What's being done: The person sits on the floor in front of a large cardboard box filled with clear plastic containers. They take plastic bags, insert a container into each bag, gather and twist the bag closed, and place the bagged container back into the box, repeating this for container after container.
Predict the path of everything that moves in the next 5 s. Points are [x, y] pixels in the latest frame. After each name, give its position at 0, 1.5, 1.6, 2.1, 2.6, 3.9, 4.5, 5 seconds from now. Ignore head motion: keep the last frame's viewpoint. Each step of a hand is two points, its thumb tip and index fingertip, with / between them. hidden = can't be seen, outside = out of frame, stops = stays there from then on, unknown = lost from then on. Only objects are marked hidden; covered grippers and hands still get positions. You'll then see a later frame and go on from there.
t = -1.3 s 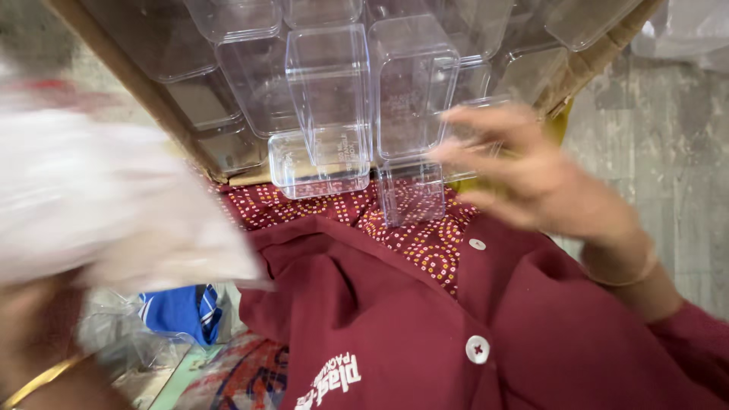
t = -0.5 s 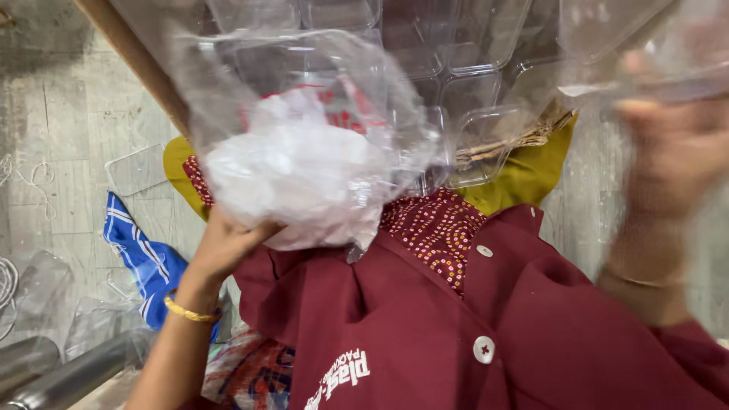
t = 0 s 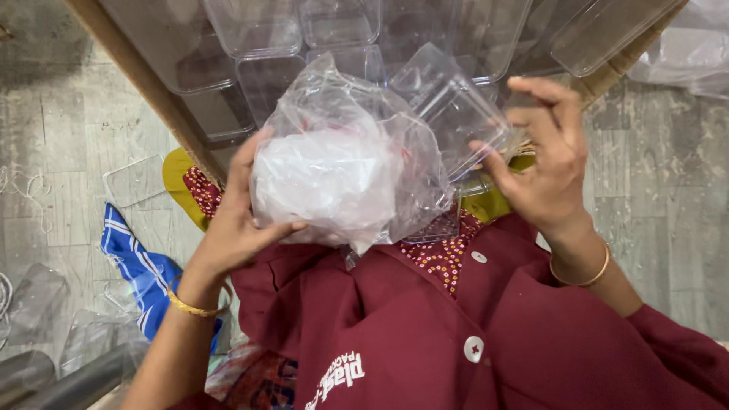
clear packet of white bags with red print: [342, 165] [350, 161] [340, 164] [293, 187] [257, 198] stops
bunch of translucent plastic bags: hidden hidden hidden [445, 99] [404, 158] [389, 194] [389, 208] [387, 223]
clear rectangular plastic container: [450, 110] [437, 80] stops
left hand: [302, 223]/[270, 140] [312, 154]/[298, 106] [312, 161]/[299, 106] [280, 186]/[267, 148] [349, 108]/outside [405, 106]/[384, 103] [368, 105]/[365, 131] [374, 128]/[392, 78]
right hand: [474, 144]/[503, 103] [465, 145]/[426, 132] [443, 160]/[413, 128] [504, 93]/[500, 91] [483, 136]/[474, 116] [450, 119]/[449, 109] [490, 137]/[466, 166] [477, 100]/[445, 59]

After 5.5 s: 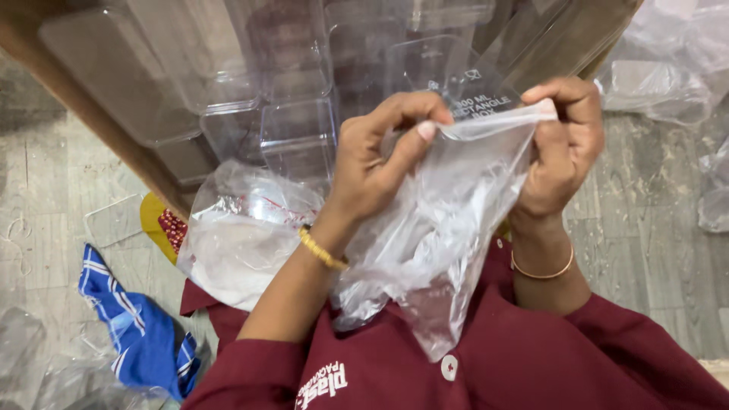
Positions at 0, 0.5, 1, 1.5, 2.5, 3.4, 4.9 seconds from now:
bunch of translucent plastic bags: [382, 262] [380, 253] [381, 226] [393, 228] [390, 243] [369, 246] [396, 233]
thin translucent plastic bag: [461, 222] [493, 199] [578, 201] [611, 141] stops
thin translucent plastic bag: hidden hidden hidden hidden [423, 216] [456, 205] hidden
clear rectangular plastic container: [461, 114] [497, 155] [582, 200] [614, 139] stops
left hand: [422, 125]/[432, 117] [426, 88]/[428, 74] [393, 106]/[408, 98] [379, 105]/[411, 124] [400, 176]/[390, 155] [433, 94]/[429, 91] [417, 153]/[419, 171]
right hand: [536, 107]/[528, 99] [510, 82]/[479, 91] [644, 181]/[633, 180] [535, 151]/[536, 120] [478, 169]/[469, 152] [506, 110]/[477, 110] [477, 150]/[473, 153]

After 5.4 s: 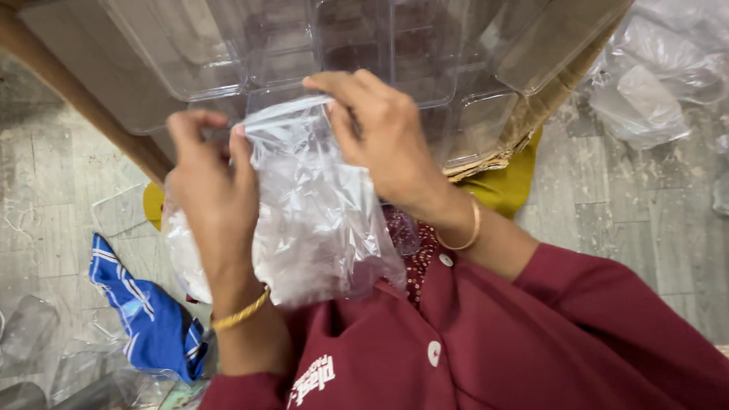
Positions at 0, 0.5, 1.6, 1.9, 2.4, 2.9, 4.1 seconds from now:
bunch of translucent plastic bags: [313, 216] [358, 231] [191, 234] [204, 201] [297, 200] [306, 191] hidden
thin translucent plastic bag: [319, 194] [409, 166] [639, 126] hidden hidden hidden hidden
clear rectangular plastic container: [282, 120] [395, 101] [642, 128] hidden hidden hidden hidden
clear rectangular plastic container: hidden hidden [382, 227] [382, 227] [370, 231] [359, 169] [359, 169]
left hand: [238, 128]/[221, 125] [338, 88]/[336, 66] [120, 189]/[162, 157] [194, 248]/[214, 210] [313, 123]/[319, 90] [332, 130]/[338, 92] [332, 169]/[329, 189]
right hand: [342, 105]/[322, 82] [454, 59]/[450, 52] [726, 129]/[696, 126] [725, 18]/[704, 21] [385, 263]/[359, 210] [407, 159]/[401, 125] [416, 187]/[408, 200]

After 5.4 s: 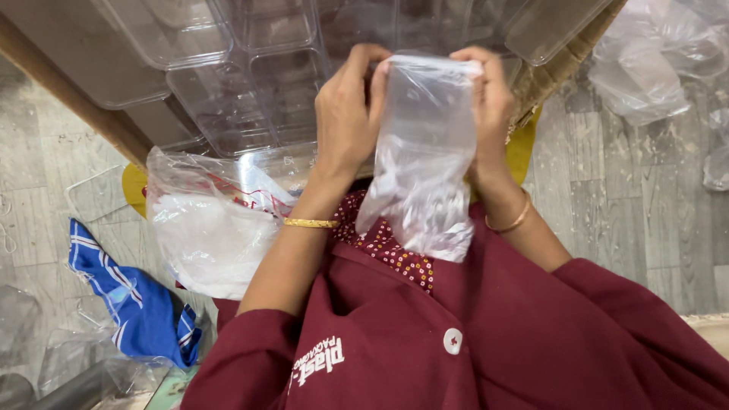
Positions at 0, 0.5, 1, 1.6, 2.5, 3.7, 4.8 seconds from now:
thin translucent plastic bag: [424, 154] [583, 119] hidden hidden hidden hidden hidden
clear rectangular plastic container: [431, 120] [596, 116] hidden hidden hidden hidden hidden
clear rectangular plastic container: [279, 173] [279, 173] [279, 173] [300, 164] [283, 182] [323, 161] [323, 161]
clear rectangular plastic container: hidden hidden hidden hidden [411, 191] [386, 152] [393, 151]
left hand: [388, 59]/[385, 50] [438, 126]/[438, 112] [386, 206]/[374, 191] [292, 182]/[296, 169] [310, 221]/[284, 149] [134, 155]/[125, 160] [136, 183]/[109, 165]
right hand: [478, 63]/[459, 57] [703, 92]/[669, 87] outside/[697, 30] [388, 194]/[400, 197] [419, 213]/[447, 173] [406, 154]/[405, 101] [528, 71]/[530, 43]

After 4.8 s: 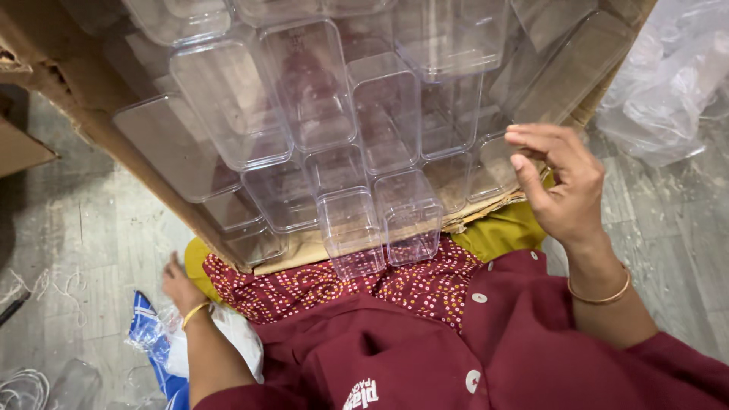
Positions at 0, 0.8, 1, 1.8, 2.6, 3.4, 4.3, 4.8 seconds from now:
clear packet of white bags with red print: [222, 342] [222, 342] [222, 342] [189, 250] [311, 270] [308, 262] [327, 287] [327, 287]
clear rectangular plastic container: [408, 216] [408, 216] [408, 216] [408, 216] [408, 216] [408, 216] [408, 216] [488, 236]
clear rectangular plastic container: hidden [436, 202] [452, 164] [550, 136] [481, 172] hidden hidden hidden
bunch of white plastic bags: hidden hidden hidden hidden hidden hidden [198, 229] [363, 246]
left hand: [193, 253]/[172, 238] [354, 222]/[337, 193] [243, 277]/[224, 286] [267, 358]/[267, 336] [295, 238]/[301, 219] [297, 234]/[295, 223] [179, 260]/[170, 257] [247, 258]/[255, 252]
right hand: [515, 155]/[513, 136] [452, 226]/[408, 182] [475, 190]/[446, 169] [569, 146]/[555, 143] [509, 171]/[508, 155] [580, 209]/[573, 188] [475, 247]/[464, 205] [472, 247]/[501, 183]

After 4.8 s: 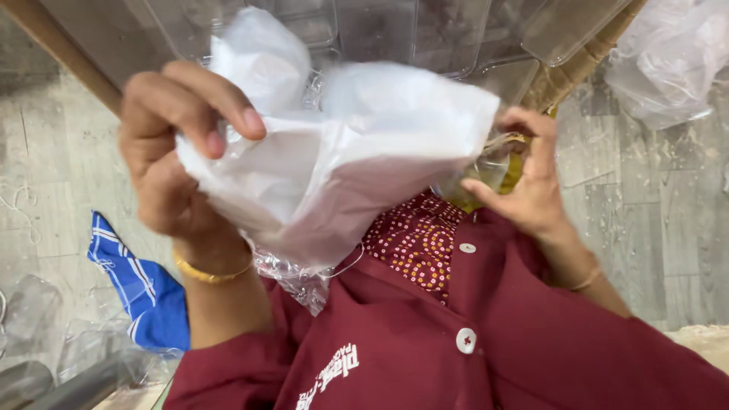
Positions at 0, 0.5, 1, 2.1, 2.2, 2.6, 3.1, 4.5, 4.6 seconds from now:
clear rectangular plastic container: [478, 173] [430, 162] stops
bunch of white plastic bags: [336, 159] [268, 195] [180, 240] [556, 85] [465, 77] [342, 221] [350, 245] [340, 181] [347, 175]
folded stack of white plastic bags: hidden [355, 150] [326, 187] [313, 250] [313, 250] [313, 250] hidden hidden hidden
right hand: [459, 187]/[502, 117] [439, 167]/[469, 87] [390, 236]/[362, 209] [592, 111]/[576, 74] [471, 203]/[476, 163] [329, 295]/[313, 278] [347, 324]/[336, 309] [387, 136]/[396, 125] [393, 131]/[400, 123]

